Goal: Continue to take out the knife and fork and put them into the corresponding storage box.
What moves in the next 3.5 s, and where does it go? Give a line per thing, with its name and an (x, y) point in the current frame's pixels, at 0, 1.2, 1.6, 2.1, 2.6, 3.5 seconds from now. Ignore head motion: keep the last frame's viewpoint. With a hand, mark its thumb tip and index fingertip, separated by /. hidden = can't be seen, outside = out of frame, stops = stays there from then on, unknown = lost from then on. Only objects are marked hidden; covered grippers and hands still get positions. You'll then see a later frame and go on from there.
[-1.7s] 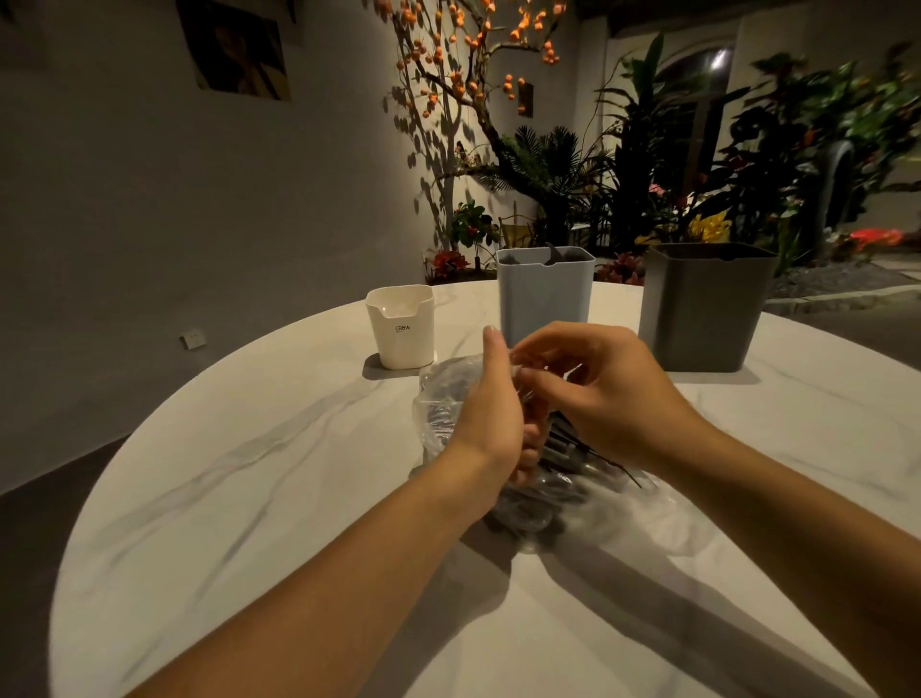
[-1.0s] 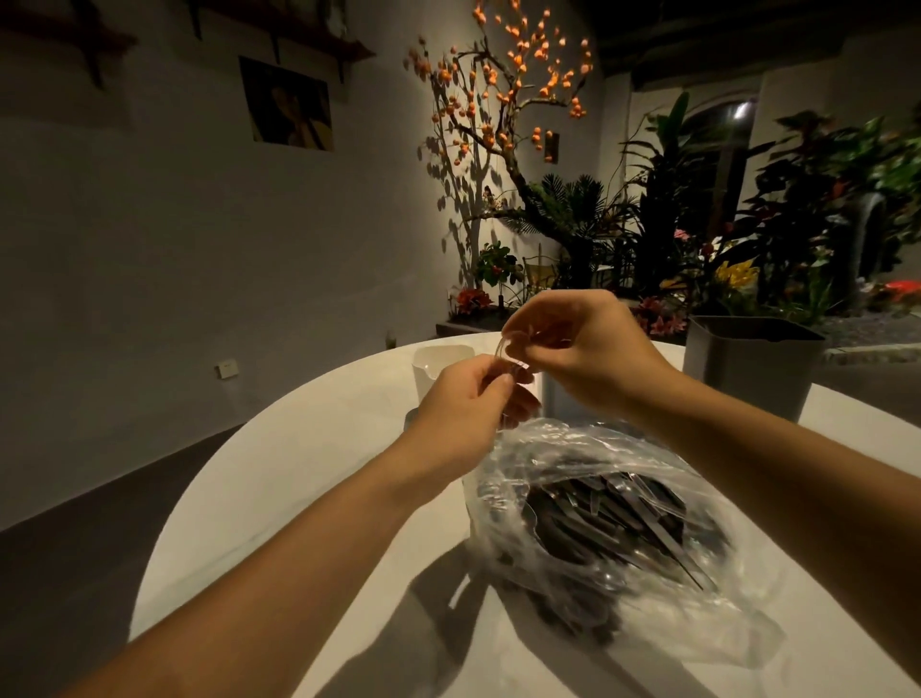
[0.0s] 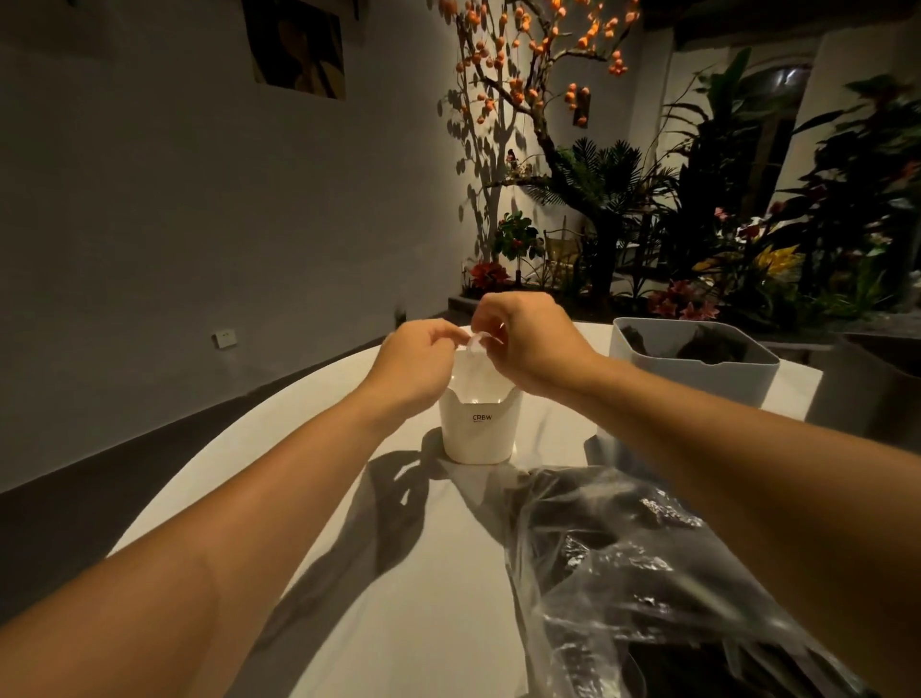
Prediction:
clear plastic bag of cutlery: (662, 604) (682, 610) (668, 603) (676, 624) (694, 638) (714, 667)
left hand: (443, 337)/(472, 335) (679, 619)/(737, 561) (643, 612)/(718, 572) (639, 622)/(708, 618) (655, 630)/(722, 635) (645, 623)/(704, 625)
right hand: (481, 335)/(474, 325) outside outside/(738, 641) outside outside outside

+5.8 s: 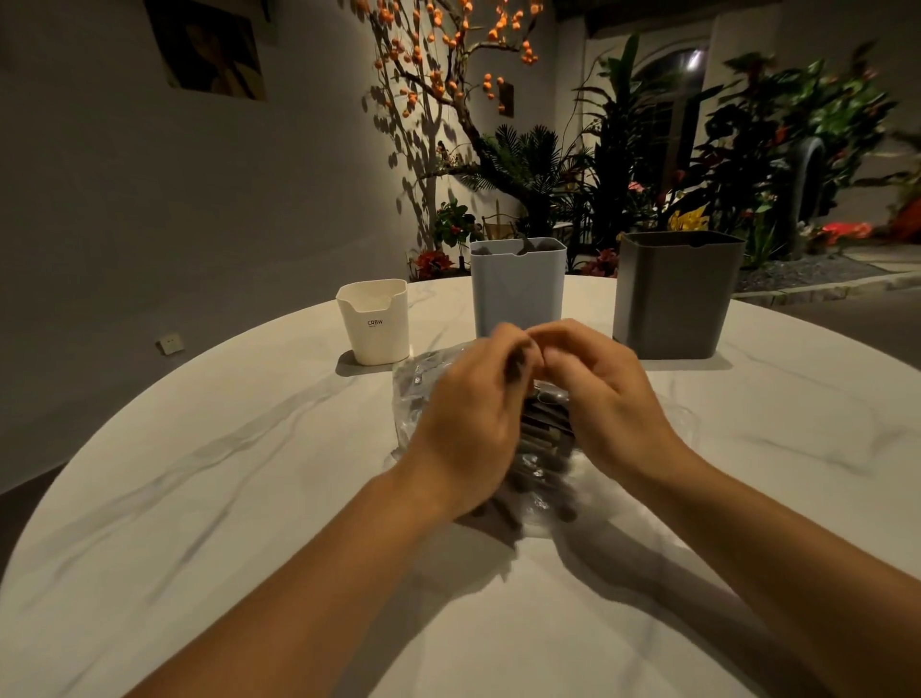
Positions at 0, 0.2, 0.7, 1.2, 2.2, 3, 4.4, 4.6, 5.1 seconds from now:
bunch of black plastic forks: (515, 367) (462, 357) (436, 359) (488, 358) (495, 401) (512, 388) (658, 183) (632, 187) (585, 158)
black plastic knife: hidden hidden hidden hidden (508, 351) hidden (700, 135) (682, 182) hidden
left hand: (513, 363)/(522, 360) (441, 285)/(480, 305) (393, 289)/(438, 289) (433, 365)/(468, 298) (522, 371)/(532, 383) (532, 345)/(554, 391) (675, 164)/(691, 175) (644, 168)/(665, 182) (581, 118)/(607, 159)
right hand: (546, 341)/(511, 347) (522, 399)/(480, 359) (477, 411)/(467, 395) (504, 386)/(490, 407) (532, 364)/(515, 356) (547, 328)/(534, 331) (713, 106)/(715, 51) (687, 180)/(684, 126) (607, 108)/(602, 92)

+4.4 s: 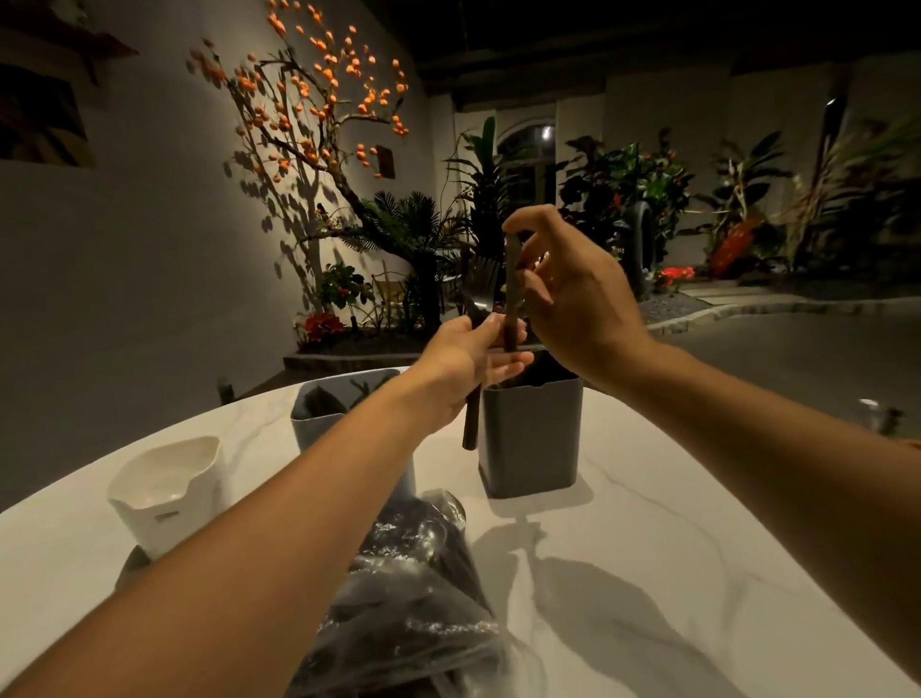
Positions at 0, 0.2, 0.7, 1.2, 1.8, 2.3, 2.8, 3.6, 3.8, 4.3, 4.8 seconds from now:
clear plastic bag of cutlery: (403, 612) (403, 612) (403, 612) (403, 612) (403, 612) (392, 607) (380, 600) (376, 625) (373, 630) (369, 648) (365, 660)
bunch of black plastic forks: (476, 353) (454, 348) (386, 336) (342, 398) (349, 404) stops
black plastic knife: (512, 298) (509, 331) hidden hidden hidden hidden hidden hidden hidden hidden hidden
left hand: (497, 317)/(515, 328) (470, 315)/(495, 325) (388, 276)/(422, 320) (290, 311)/(329, 343) (245, 386)/(275, 407) (286, 650)/(313, 633) outside/(297, 619) (260, 697)/(285, 669) (261, 697)/(287, 669) (286, 689)/(282, 655) outside/(318, 626)
right hand: (520, 270)/(512, 219) (514, 327)/(501, 277) (414, 265)/(407, 249) (368, 389)/(355, 384) (392, 390)/(378, 396) (396, 663)/(374, 654) outside/(338, 617) outside/(377, 672) (343, 681)/(371, 652) (339, 683)/(347, 638) outside/(332, 663)

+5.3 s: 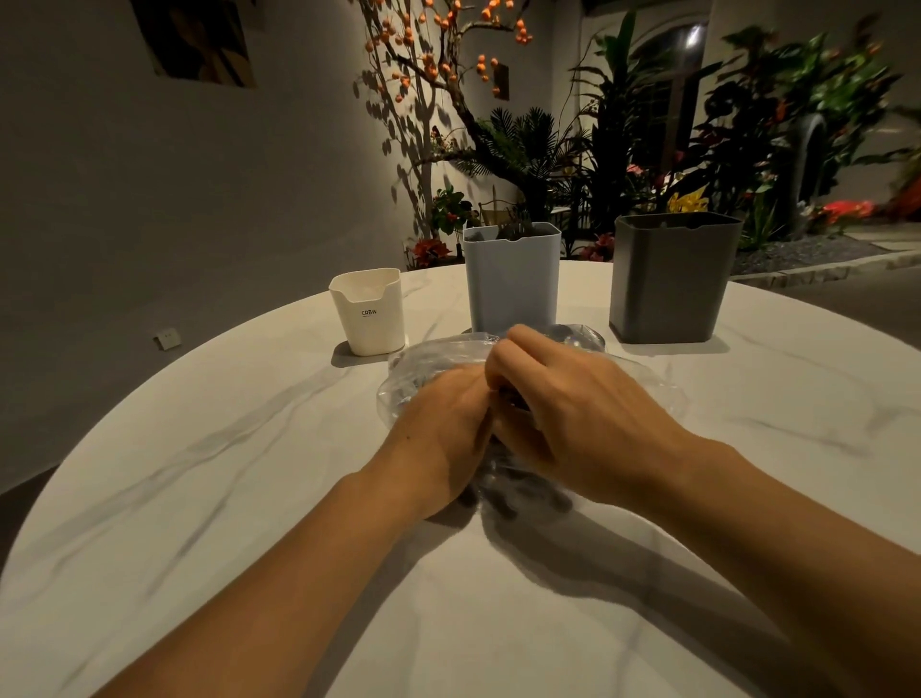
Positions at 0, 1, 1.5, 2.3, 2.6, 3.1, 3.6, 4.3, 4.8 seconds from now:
bunch of black plastic forks: (493, 369) (450, 342) (441, 350) (477, 345) (505, 356) (502, 341) (479, 305) (548, 219) (658, 162)
black plastic knife: hidden hidden hidden hidden hidden hidden (499, 258) (567, 256) (695, 174)
left hand: (513, 403)/(511, 381) (412, 296)/(443, 302) (401, 308)/(422, 301) (438, 303)/(465, 323) (472, 368)/(500, 312) (504, 347)/(497, 346) (498, 296)/(490, 331) (587, 211)/(591, 227) (685, 157)/(703, 163)
right hand: (473, 416)/(489, 383) (540, 326)/(503, 338) (522, 340)/(490, 382) (505, 368)/(480, 363) (519, 371)/(501, 379) (546, 330)/(541, 304) (523, 282)/(521, 266) (594, 183)/(600, 123) (707, 151)/(717, 38)

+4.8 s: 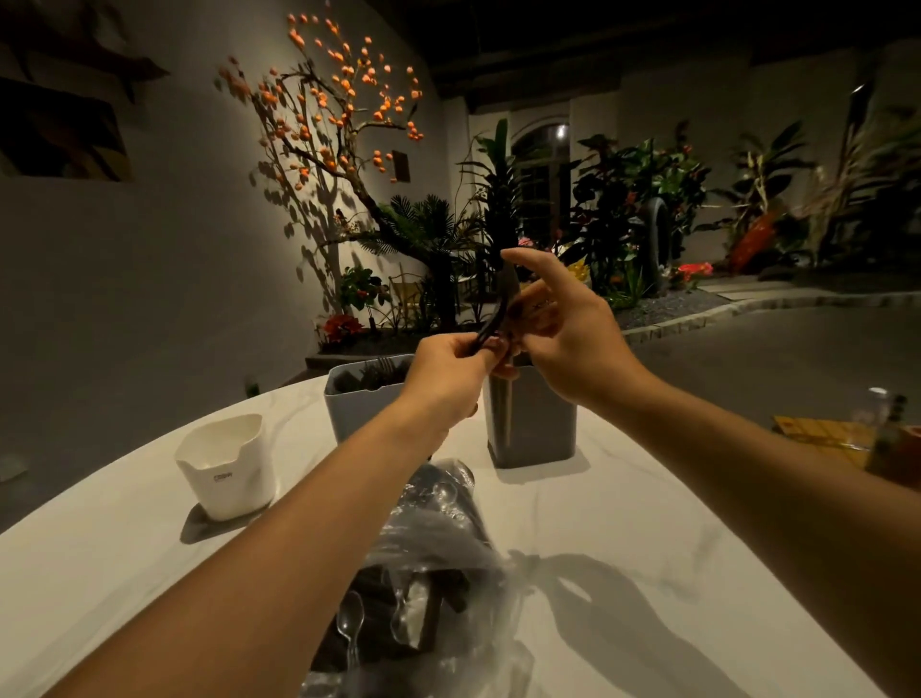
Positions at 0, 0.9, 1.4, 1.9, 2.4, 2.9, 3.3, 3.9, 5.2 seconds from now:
clear plastic bag of cutlery: (417, 597) (417, 597) (417, 597) (417, 597) (417, 597) (417, 597) (395, 558) (392, 573) (383, 600)
bunch of black plastic forks: (472, 350) (461, 337) (393, 317) (352, 321) (368, 376) stops
left hand: (499, 337)/(514, 344) (467, 309)/(487, 331) (411, 308)/(427, 311) (359, 302)/(362, 293) (297, 325)/(311, 329) (314, 445)/(322, 491) (315, 612)/(312, 507) (296, 617)/(321, 552) (319, 633)/(330, 570)
right hand: (517, 331)/(505, 246) (516, 333)/(502, 316) (422, 275)/(421, 253) (365, 284)/(360, 266) (376, 358)/(359, 328) (370, 393)/(370, 402) (422, 574)/(431, 561) (350, 604)/(357, 535) (359, 690)/(405, 638)

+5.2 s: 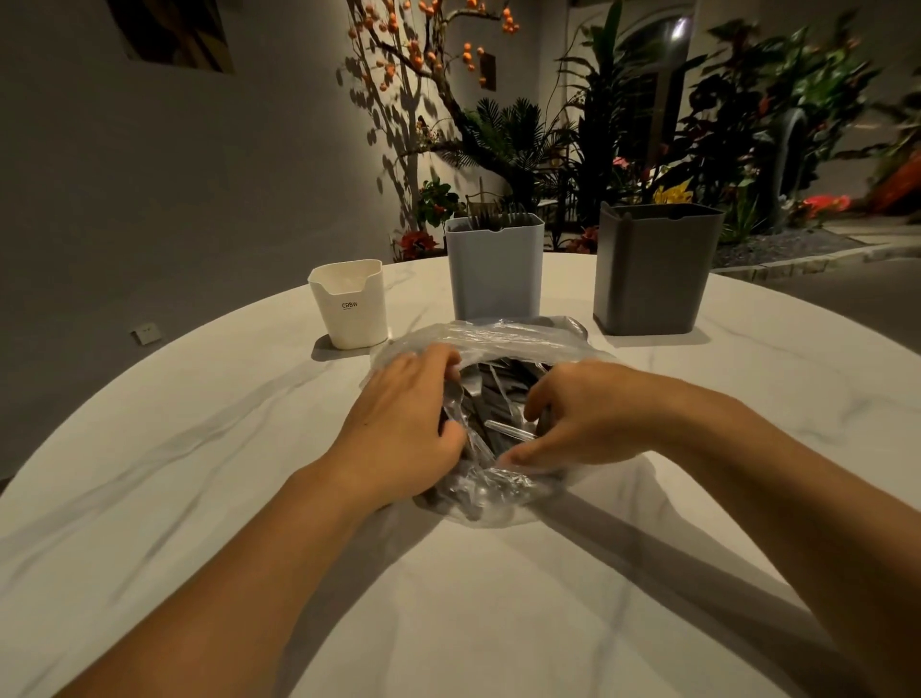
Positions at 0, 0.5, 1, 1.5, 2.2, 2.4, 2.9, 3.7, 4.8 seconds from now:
black plastic fork: hidden hidden hidden hidden hidden hidden (467, 345) (431, 387) (430, 369)
small clear plastic spoon: hidden hidden hidden hidden hidden hidden hidden (502, 341) (421, 316)
left hand: (455, 416)/(465, 367) (489, 469)/(474, 341) (481, 449)/(468, 339) (454, 420)/(466, 356) (462, 397)/(469, 341) (474, 406)/(474, 337) (454, 358)/(464, 371) (457, 345)/(487, 345) (423, 303)/(484, 330)
right hand: (495, 459)/(527, 438) (469, 437)/(521, 420) (516, 384)/(524, 393) (488, 408)/(511, 414) (504, 376)/(504, 387) (503, 385)/(501, 399) (511, 317)/(478, 382) (481, 347)/(481, 344) (440, 339)/(445, 418)

